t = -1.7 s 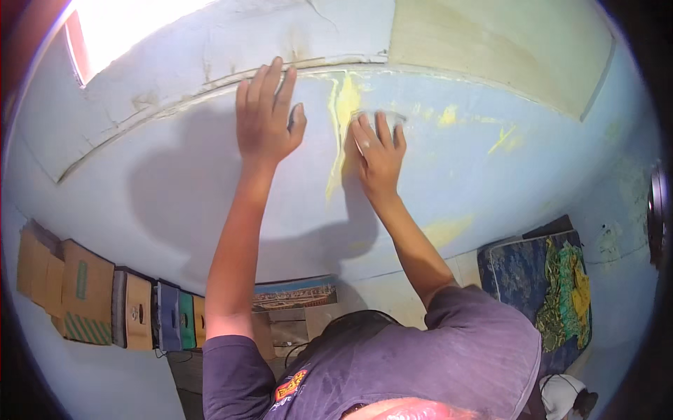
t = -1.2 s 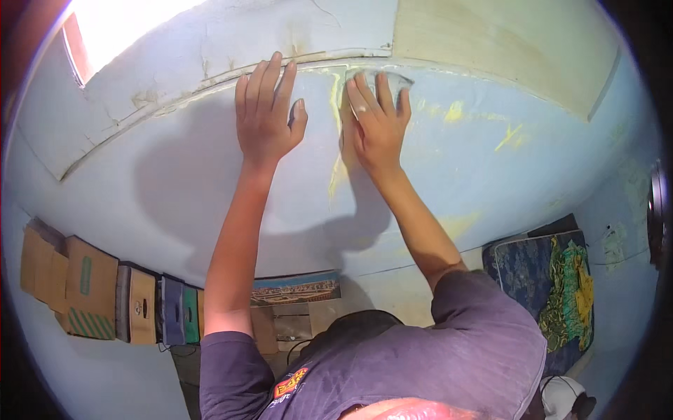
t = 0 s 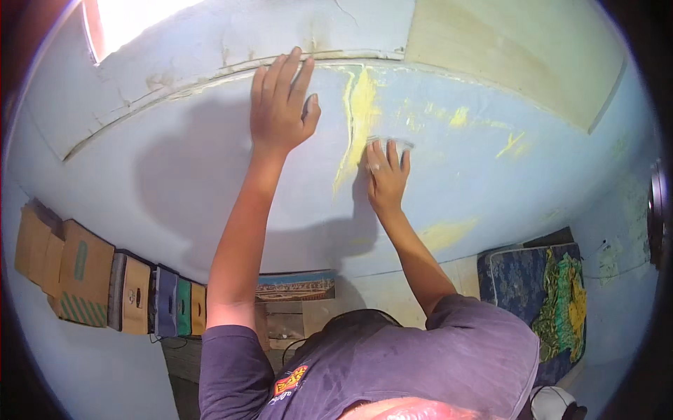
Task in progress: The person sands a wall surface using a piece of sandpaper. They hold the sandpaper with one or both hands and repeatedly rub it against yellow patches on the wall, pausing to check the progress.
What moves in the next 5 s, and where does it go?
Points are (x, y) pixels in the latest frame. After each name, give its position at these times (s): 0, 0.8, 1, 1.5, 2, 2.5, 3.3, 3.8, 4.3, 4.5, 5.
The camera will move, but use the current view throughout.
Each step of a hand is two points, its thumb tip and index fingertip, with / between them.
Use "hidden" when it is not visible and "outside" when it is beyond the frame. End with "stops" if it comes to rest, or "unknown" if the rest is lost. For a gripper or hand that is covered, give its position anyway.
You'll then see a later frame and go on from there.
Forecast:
piece of sandpaper: (388, 148) (375, 175) (375, 170) (393, 85) (370, 185) (409, 79) (387, 230) (364, 295) (332, 209) (333, 127) (340, 122)
left hand: (309, 96)/(310, 61) (311, 94)/(313, 60) (309, 94)/(310, 60) (308, 95)/(309, 60) (311, 94)/(312, 58) (308, 98)/(303, 57) (337, 135)/(328, 98) (358, 277)/(370, 280) (343, 212)/(351, 198) (350, 146)/(368, 134) (351, 128)/(366, 116)
right hand: (368, 161)/(366, 141) (363, 187)/(353, 174) (370, 185)/(361, 171) (372, 109)/(363, 87) (367, 200)/(358, 184) (388, 103)/(382, 83) (409, 217)/(396, 215) (373, 272)/(366, 282) (416, 149)/(418, 136) (418, 83)/(412, 66) (421, 69)/(421, 58)

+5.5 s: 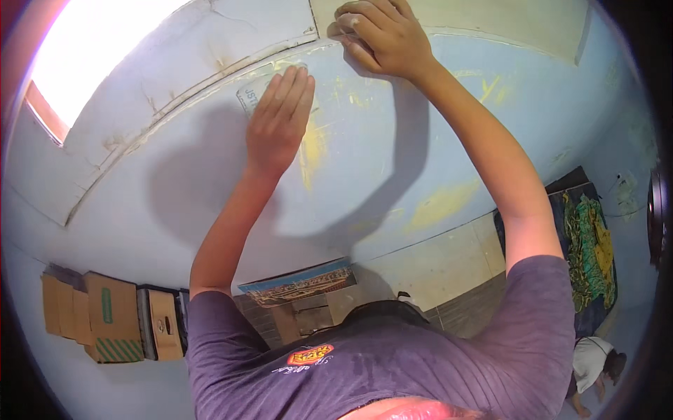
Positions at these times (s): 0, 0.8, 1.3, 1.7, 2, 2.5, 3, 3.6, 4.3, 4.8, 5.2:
piece of sandpaper: (269, 91) (298, 136) (296, 121) (248, 86) (300, 166) (299, 125) (277, 113) (280, 112) (258, 81) (261, 79) (316, 175)
left hand: (296, 103)/(313, 80) (315, 145)/(326, 127) (302, 133)/(315, 115) (281, 102)/(297, 78) (317, 175)/(329, 161) (310, 139)/(322, 119) (304, 134)/(317, 109) (306, 129)/(317, 105) (295, 92)/(299, 61) (291, 99)/(307, 67) (334, 181)/(345, 165)
right hand: (348, 35)/(345, 26) (355, 37)/(345, 26) (355, 37)/(348, 24) (360, 39)/(351, 23) (360, 40)/(350, 23) (364, 38)/(354, 19) (363, 39)/(353, 20) (361, 39)/(351, 20) (363, 36)/(355, 20) stops

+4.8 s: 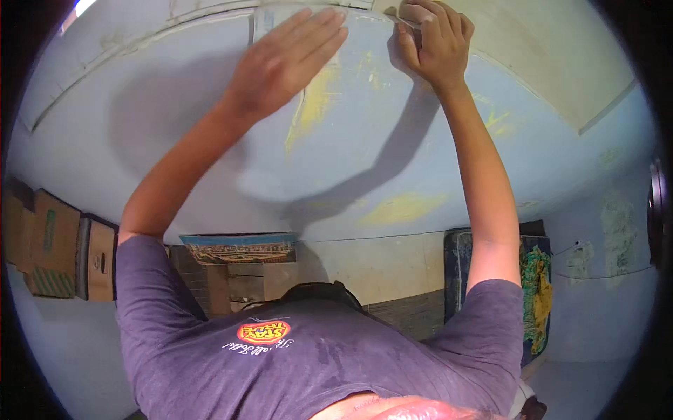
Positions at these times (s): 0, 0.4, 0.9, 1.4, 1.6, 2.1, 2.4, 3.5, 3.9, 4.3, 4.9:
piece of sandpaper: (289, 25) (296, 142) (313, 57) (333, 147) (332, 151) (330, 161) (340, 64) (346, 234) (365, 232) (384, 225) (406, 235)
left hand: (309, 56)/(340, 31) (312, 153)/(328, 140) (333, 88)/(359, 69) (345, 166)/(363, 151) (349, 77)/(378, 56) (341, 174)/(356, 161) (346, 75)/(367, 48) (338, 226)/(341, 217) (352, 242)/(349, 244) (368, 236)/(366, 236) (315, 159)/(331, 143)
right hand: (405, 25)/(405, 8) (408, 26)/(406, 8) (405, 28)/(403, 8) (407, 25)/(411, 7) (402, 22)/(405, 7) (407, 21)/(416, 7) (411, 23)/(420, 8) (355, 263)/(348, 253) (371, 235)/(363, 224) (381, 225)/(380, 211) (400, 234)/(403, 222)

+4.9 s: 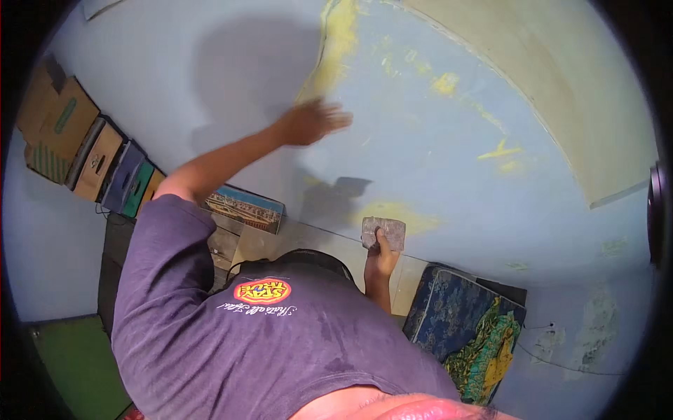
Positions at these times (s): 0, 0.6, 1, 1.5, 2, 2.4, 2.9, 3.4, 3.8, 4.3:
piece of sandpaper: (383, 233) (374, 173) (384, 23) (329, 103) (354, 87) (385, 56) (385, 53) (382, 41) (362, 75) (405, 30)
left hand: (319, 131)/(339, 121) (304, 27)/(320, 3) outside outside outside outside outside stops
right hand: (377, 229)/(384, 219) (366, 181)/(368, 175) (397, 46)/(380, 23) (343, 113)/(333, 97) (356, 99)/(351, 75) (378, 76)/(371, 48) (369, 69)/(362, 47) (378, 56)/(366, 29) (360, 88)/(349, 67) (398, 51)/(391, 23)

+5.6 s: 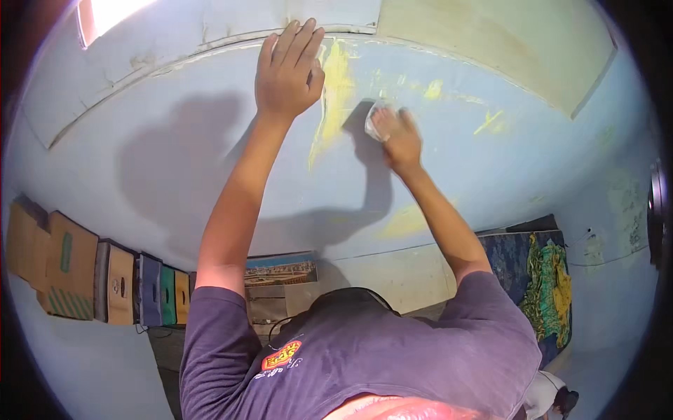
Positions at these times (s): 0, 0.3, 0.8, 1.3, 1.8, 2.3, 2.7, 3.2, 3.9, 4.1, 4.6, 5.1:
piece of sandpaper: (380, 121) (366, 96) (382, 102) (328, 155) (392, 72) (355, 163) (373, 87) (351, 223) (403, 253) (403, 242) (374, 239) (343, 195)
left hand: (312, 61)/(322, 31) (311, 62)/(321, 33) (310, 59)/(321, 32) (313, 61)/(323, 35) (311, 61)/(321, 35) (313, 59)/(323, 33) (312, 59)/(322, 34) (316, 62)/(322, 33) (353, 223)/(355, 220) (339, 217)/(343, 224) (369, 229)/(373, 227) (348, 198)/(347, 185)
right hand: (383, 132)/(371, 114) (366, 111)/(357, 92) (380, 118)/(371, 98) (331, 165)/(321, 149) (386, 97)/(379, 73) (359, 175)/(342, 161) (366, 106)/(360, 85) (352, 233)/(345, 225) (415, 245)/(408, 253) (415, 232)/(405, 238) (381, 228)/(374, 234) (466, 124)/(463, 117)

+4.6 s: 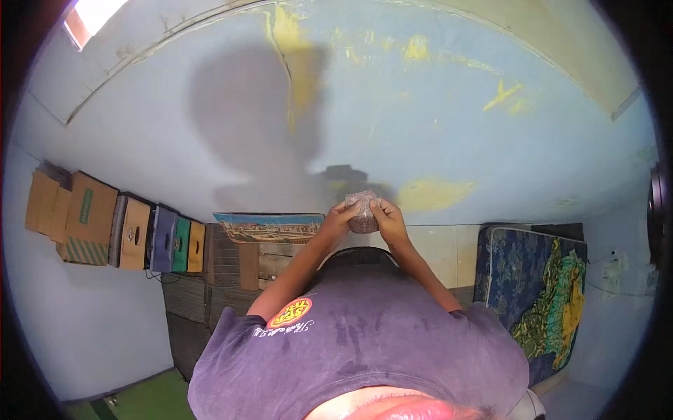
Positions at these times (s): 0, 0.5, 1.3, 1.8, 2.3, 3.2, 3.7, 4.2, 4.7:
piece of sandpaper: (362, 211) (323, 161) (308, 82) (287, 33) (308, 78) (279, 34) (323, 114) (300, 70) (318, 80)
left hand: (355, 201)/(364, 198) (327, 165)/(329, 152) (316, 92)/(323, 66) (310, 48)/(311, 19) (317, 86)/(323, 59) (301, 59)/(306, 21) (326, 127)/(333, 99) (314, 82)/(321, 53) (320, 94)/(330, 62)
right hand: (371, 201)/(363, 206) (468, 93)/(465, 84) (454, 32)/(447, 12) stops

